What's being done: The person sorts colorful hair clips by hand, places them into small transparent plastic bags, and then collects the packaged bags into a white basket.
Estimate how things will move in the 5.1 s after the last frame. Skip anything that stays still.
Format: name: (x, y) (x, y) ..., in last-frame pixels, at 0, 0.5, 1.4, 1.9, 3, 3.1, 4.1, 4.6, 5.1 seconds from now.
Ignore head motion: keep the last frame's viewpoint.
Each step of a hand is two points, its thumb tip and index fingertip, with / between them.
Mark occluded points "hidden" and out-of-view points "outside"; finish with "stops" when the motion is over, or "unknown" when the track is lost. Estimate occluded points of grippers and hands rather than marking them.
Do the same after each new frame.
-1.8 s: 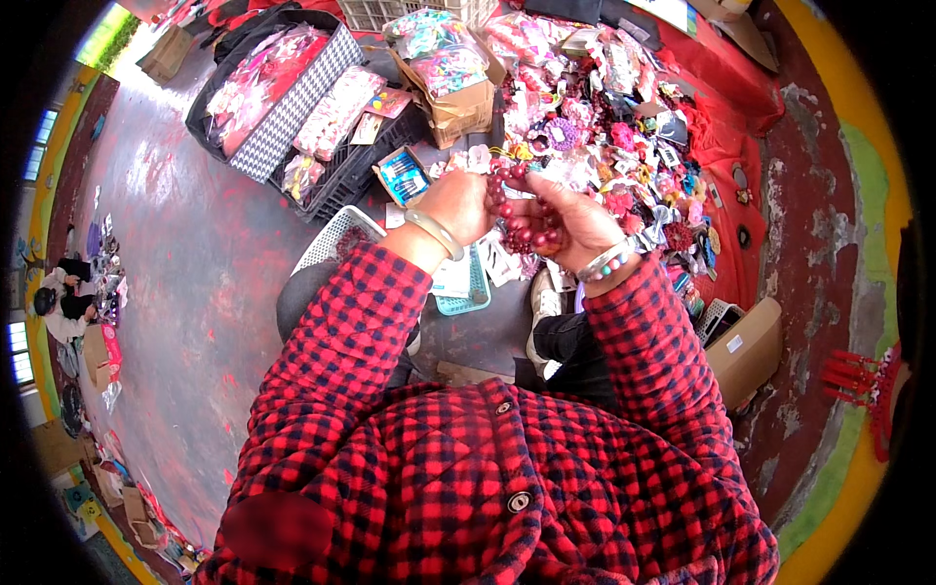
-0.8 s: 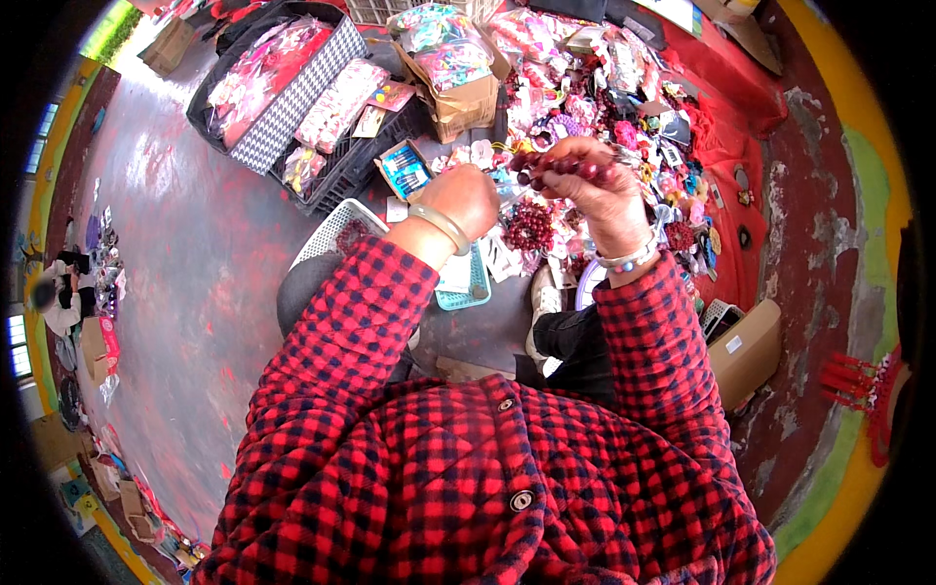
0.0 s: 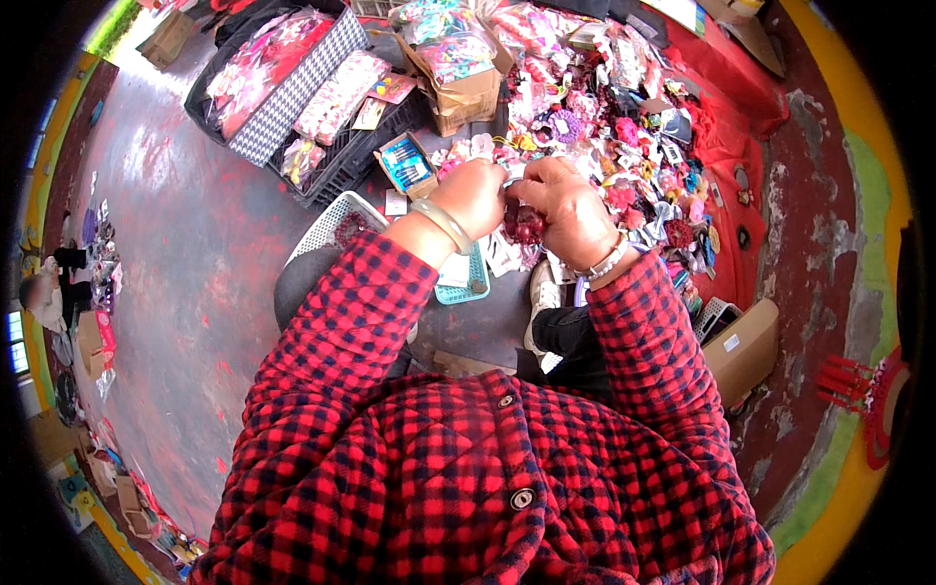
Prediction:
dark red bead bracelet: (522, 215) (532, 205) (515, 222) (517, 216) (523, 209) (523, 210) (540, 163) (535, 163) (531, 156)
small clear plastic zip bag: (513, 178) (515, 195) (515, 210) (515, 216) (520, 208) (520, 209) (540, 163) (537, 164) (531, 159)
left hand: (499, 191)/(504, 187) (499, 197)/(509, 192) (501, 210)/(506, 208) (494, 205)/(508, 199) (505, 202)/(521, 198) (505, 201)/(521, 197) (501, 148)/(530, 137) (508, 158)/(530, 141) (505, 150)/(526, 135)
right hand: (537, 213)/(517, 191) (555, 205)/(533, 183) (527, 227)/(522, 211) (537, 216)/(530, 199) (534, 214)/(523, 195) (535, 216)/(523, 196) (587, 162)/(588, 162) (582, 166)/(585, 156) (583, 165)/(586, 151)

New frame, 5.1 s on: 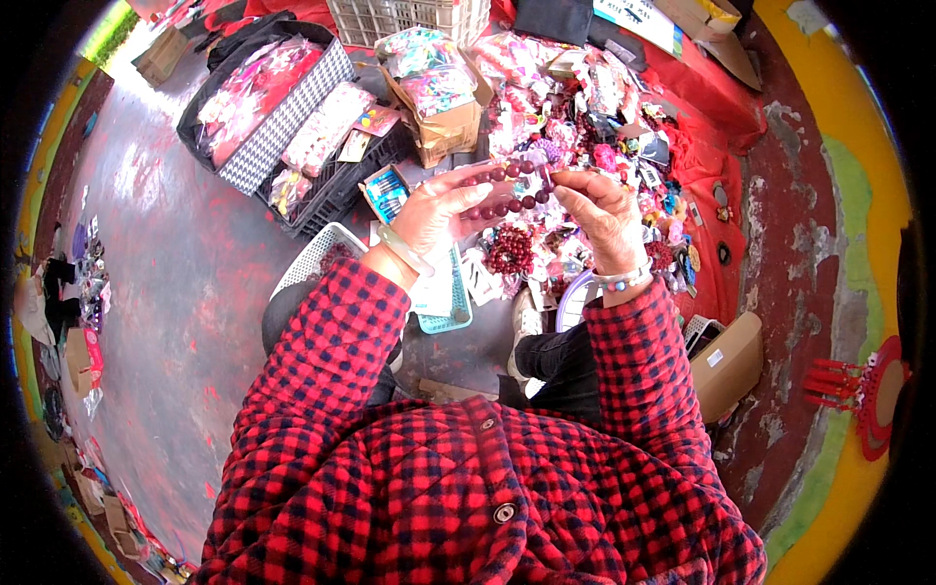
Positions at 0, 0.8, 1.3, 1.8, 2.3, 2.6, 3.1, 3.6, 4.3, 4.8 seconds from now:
dark red bead bracelet: (507, 190) (501, 196) (499, 199) (498, 198) (521, 219) (521, 260) (503, 236) (501, 238) (499, 249) (497, 256)
small clear plastic zip bag: (507, 193) (505, 193) (504, 195) (503, 197) (521, 219) (520, 264) (507, 223) (502, 228) (500, 239) (497, 244)
left hand: (482, 185)/(502, 170) (462, 163)/(512, 168) (474, 177)/(511, 171) (434, 151)/(514, 171) (439, 154)/(532, 177) (505, 215)/(541, 222) (508, 204)/(524, 186) (481, 184)/(509, 185) (490, 188)/(517, 191) (495, 192)/(513, 195)
right hand: (557, 197)/(560, 183) (551, 197)/(548, 181) (546, 194)/(549, 177) (548, 197)/(550, 179) (565, 190)/(560, 178) (555, 213)/(543, 210) (556, 190)/(544, 172) (532, 216)/(533, 193) (522, 225)/(519, 198) (514, 226)/(503, 213)

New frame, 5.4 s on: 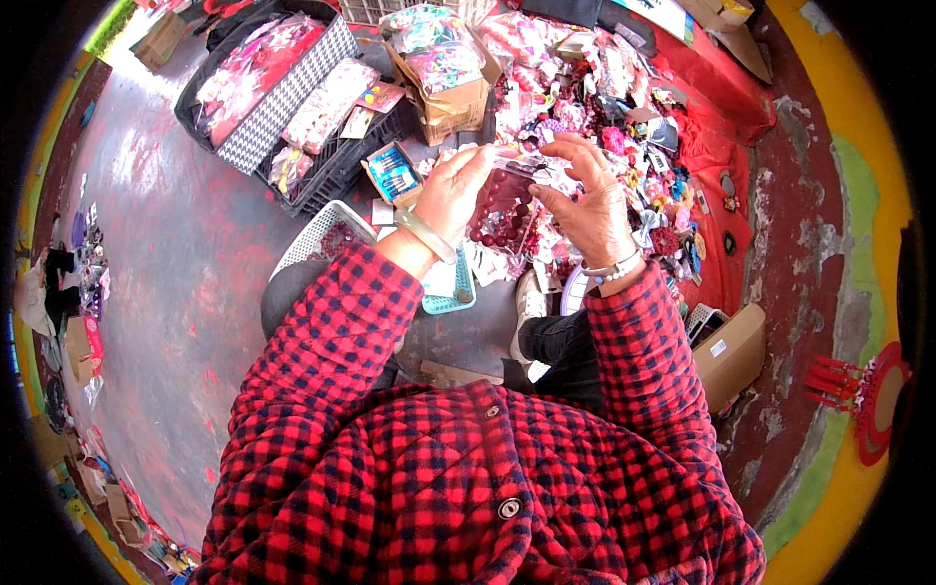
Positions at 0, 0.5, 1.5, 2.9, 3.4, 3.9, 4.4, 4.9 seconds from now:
left hand: (486, 150)/(513, 153) (493, 160)/(515, 160) (516, 184)/(527, 176) (508, 183)/(518, 173) (506, 178)/(513, 166) (513, 183)/(518, 173) (503, 170)/(510, 157) (510, 176)/(516, 170)
right hand: (537, 190)/(545, 153) (541, 192)/(542, 176) (541, 199)/(542, 189) (522, 198)/(519, 178) (531, 195)/(538, 181) (532, 197)/(535, 188) (522, 187)/(523, 158) (537, 182)/(527, 165)

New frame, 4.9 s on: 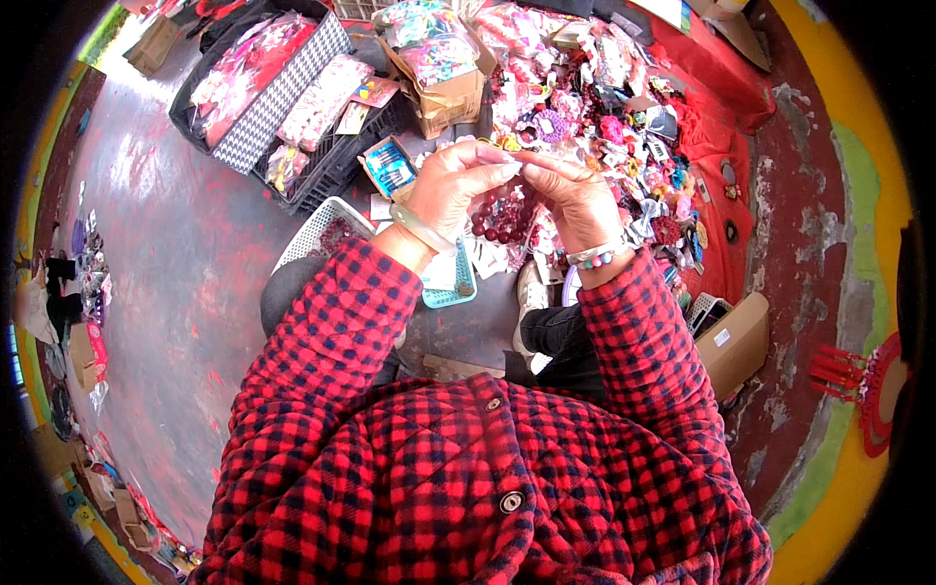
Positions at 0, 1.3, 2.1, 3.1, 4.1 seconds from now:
right hand: (532, 171)/(522, 154) (528, 183)/(534, 159) (528, 190)/(534, 173) (535, 189)/(534, 184) (536, 180)/(537, 172)

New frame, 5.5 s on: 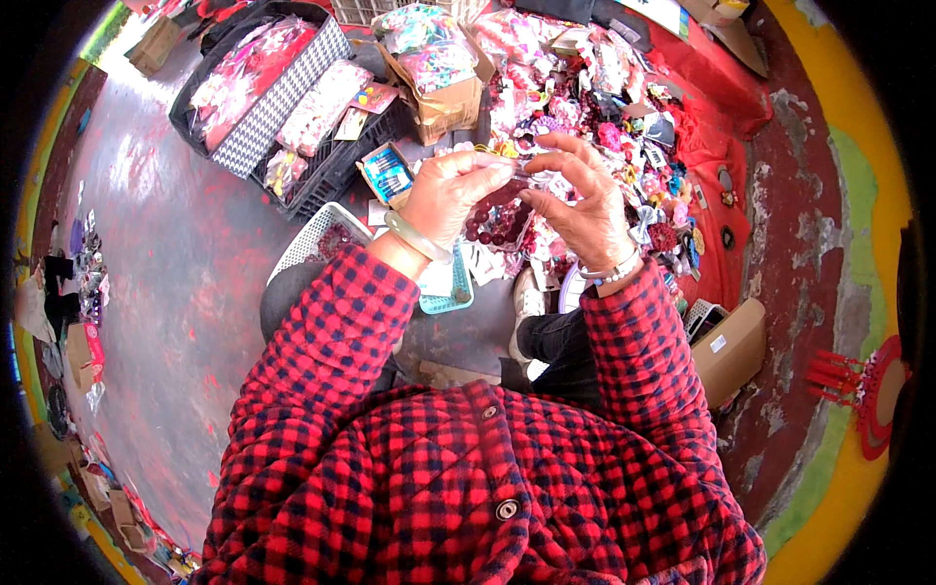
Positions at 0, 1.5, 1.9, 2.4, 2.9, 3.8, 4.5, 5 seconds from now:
dark red bead bracelet: (497, 218) (497, 225) (501, 230) (501, 221) (505, 216) (507, 219) (516, 205) (523, 228)
small clear plastic zip bag: (500, 206) (500, 212) (504, 217) (505, 211) (507, 207) (508, 207) (515, 193) (517, 217)
left hand: (498, 172)/(507, 166) (504, 181)/(513, 176) (517, 188)/(522, 182) (508, 174)/(510, 170) (509, 171)/(510, 161) (508, 176)/(511, 167) (482, 142)/(491, 143) (502, 188)/(507, 183)
right hand: (530, 195)/(538, 166) (534, 194)/(536, 187) (538, 193)/(544, 189) (530, 184)/(541, 161) (538, 184)/(535, 166) (548, 175)/(539, 168) (532, 179)/(517, 168) (531, 210)/(516, 190)

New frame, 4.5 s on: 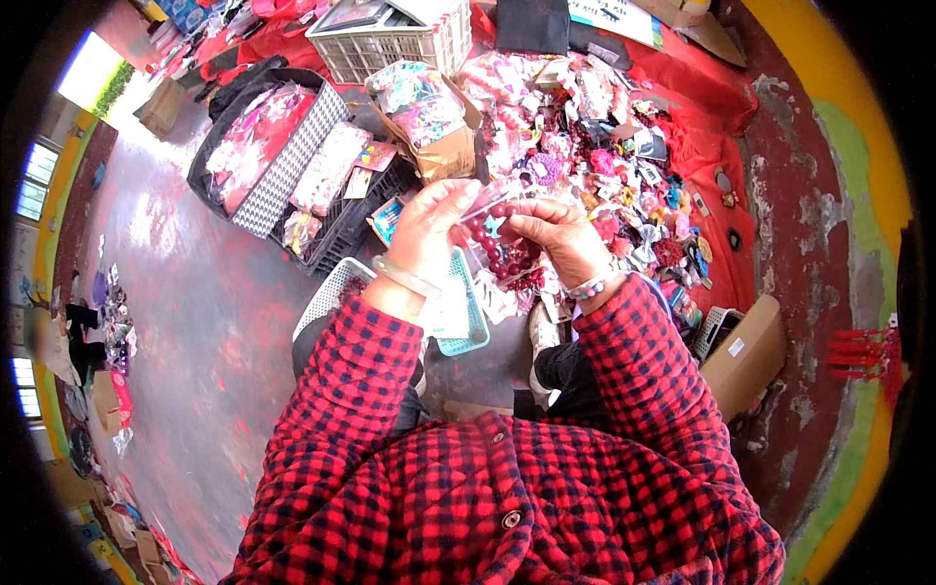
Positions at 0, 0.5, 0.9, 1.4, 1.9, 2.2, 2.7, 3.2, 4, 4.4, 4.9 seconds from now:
dark red bead bracelet: (505, 244) (513, 264) (509, 275) (510, 275) (511, 274) (510, 269) (508, 271) (514, 273) (510, 264) stops
small clear plastic zip bag: (503, 234) (507, 256) (505, 266) (506, 265) (505, 263) stops
left hand: (467, 192)/(476, 191) (488, 231)/(494, 226) (490, 247)/(486, 243) (481, 237)/(485, 232) (494, 242)/(486, 239) (479, 226)/(488, 227) (480, 244)/(483, 237) (483, 241)/(483, 240) (488, 242)/(489, 226) (491, 250)/(492, 237) (487, 235)/(488, 236)
right hand: (517, 219)/(503, 211) (518, 247)/(504, 231) (509, 261)/(496, 240) (510, 257)/(499, 232) (505, 259)/(498, 245) (513, 246)/(505, 237) (511, 254)/(503, 237) (512, 248)/(505, 237) (510, 245)/(504, 230) (507, 249)/(499, 236) (508, 250)/(496, 231)

